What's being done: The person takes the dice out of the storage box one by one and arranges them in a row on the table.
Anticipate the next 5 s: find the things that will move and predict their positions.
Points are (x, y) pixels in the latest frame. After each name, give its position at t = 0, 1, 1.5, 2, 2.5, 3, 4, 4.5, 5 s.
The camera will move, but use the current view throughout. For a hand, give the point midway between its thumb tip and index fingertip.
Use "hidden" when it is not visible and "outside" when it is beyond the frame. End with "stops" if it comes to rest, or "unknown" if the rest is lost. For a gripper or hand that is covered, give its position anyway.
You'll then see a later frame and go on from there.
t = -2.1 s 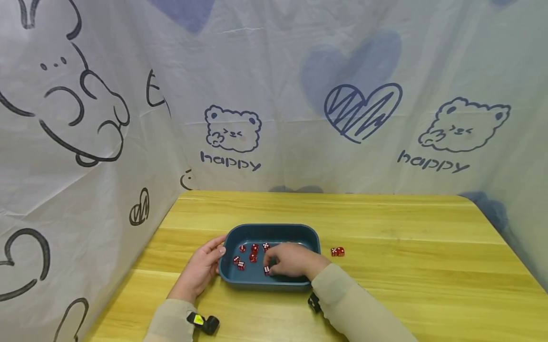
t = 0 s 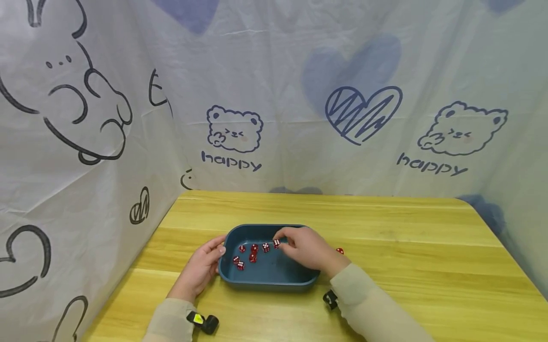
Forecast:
red die with white pips: (277, 243) (312, 235) (328, 238) (338, 242) (343, 246) (347, 248) stops
right hand: (273, 240) (309, 232) (323, 235) (332, 239) (337, 241) (341, 243) (339, 247) (337, 246) (337, 242)

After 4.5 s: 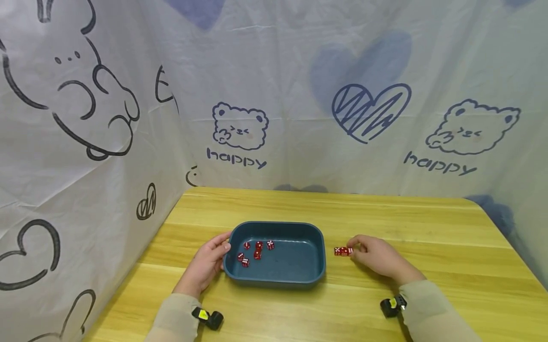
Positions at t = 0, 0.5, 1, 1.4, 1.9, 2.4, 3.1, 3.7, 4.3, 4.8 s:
right hand: (342, 245) (342, 241) (341, 239) (333, 236) (324, 236) (315, 237) (303, 238) (292, 241) (285, 241) (280, 243)

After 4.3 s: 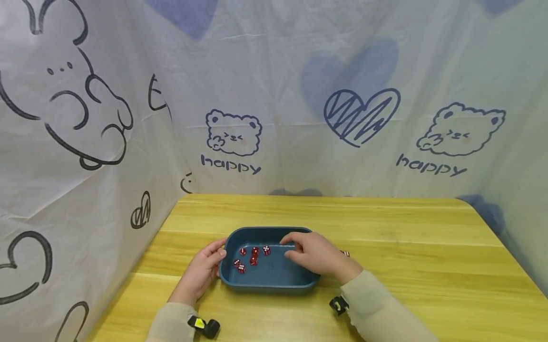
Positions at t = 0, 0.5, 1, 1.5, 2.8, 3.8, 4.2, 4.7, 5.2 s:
red die with white pips: (266, 251) (266, 251) (266, 251) (266, 251) (266, 250) (267, 255) (268, 260) stops
right hand: (280, 246) (276, 247) (272, 246) (269, 246) (268, 246) (266, 252) (265, 259) stops

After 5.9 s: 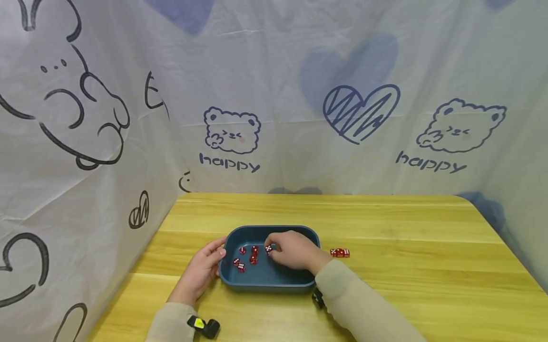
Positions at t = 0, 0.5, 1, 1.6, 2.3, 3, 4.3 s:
red die with white pips: (269, 249) (274, 242) (282, 240) (296, 230) (315, 232) (337, 235) (355, 247)
right hand: (267, 246) (271, 240) (278, 239) (291, 229) (309, 228) (329, 233) (345, 243)

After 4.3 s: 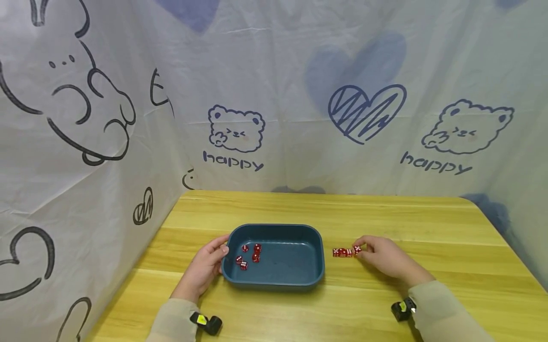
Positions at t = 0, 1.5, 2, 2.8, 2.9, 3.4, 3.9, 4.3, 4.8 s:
right hand: (347, 245) (346, 247) (345, 246) (336, 243) (333, 243) (322, 242) (310, 245) (300, 244) (280, 245)

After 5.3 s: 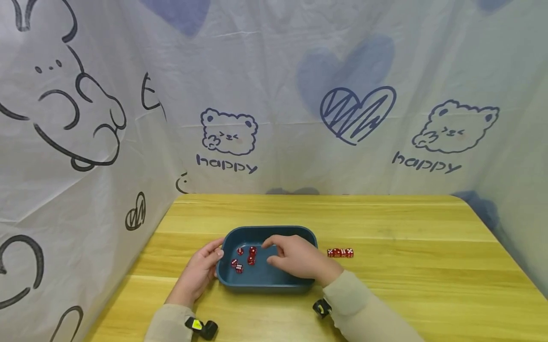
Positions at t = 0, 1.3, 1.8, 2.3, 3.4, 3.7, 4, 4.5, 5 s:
red die with white pips: (251, 260) (251, 260) (253, 269) (254, 274) (255, 277) (255, 277) (254, 277) (252, 265) (261, 260)
right hand: (262, 250) (251, 258) (252, 265) (253, 271) (254, 273) (254, 274) (252, 273) (250, 261) (258, 256)

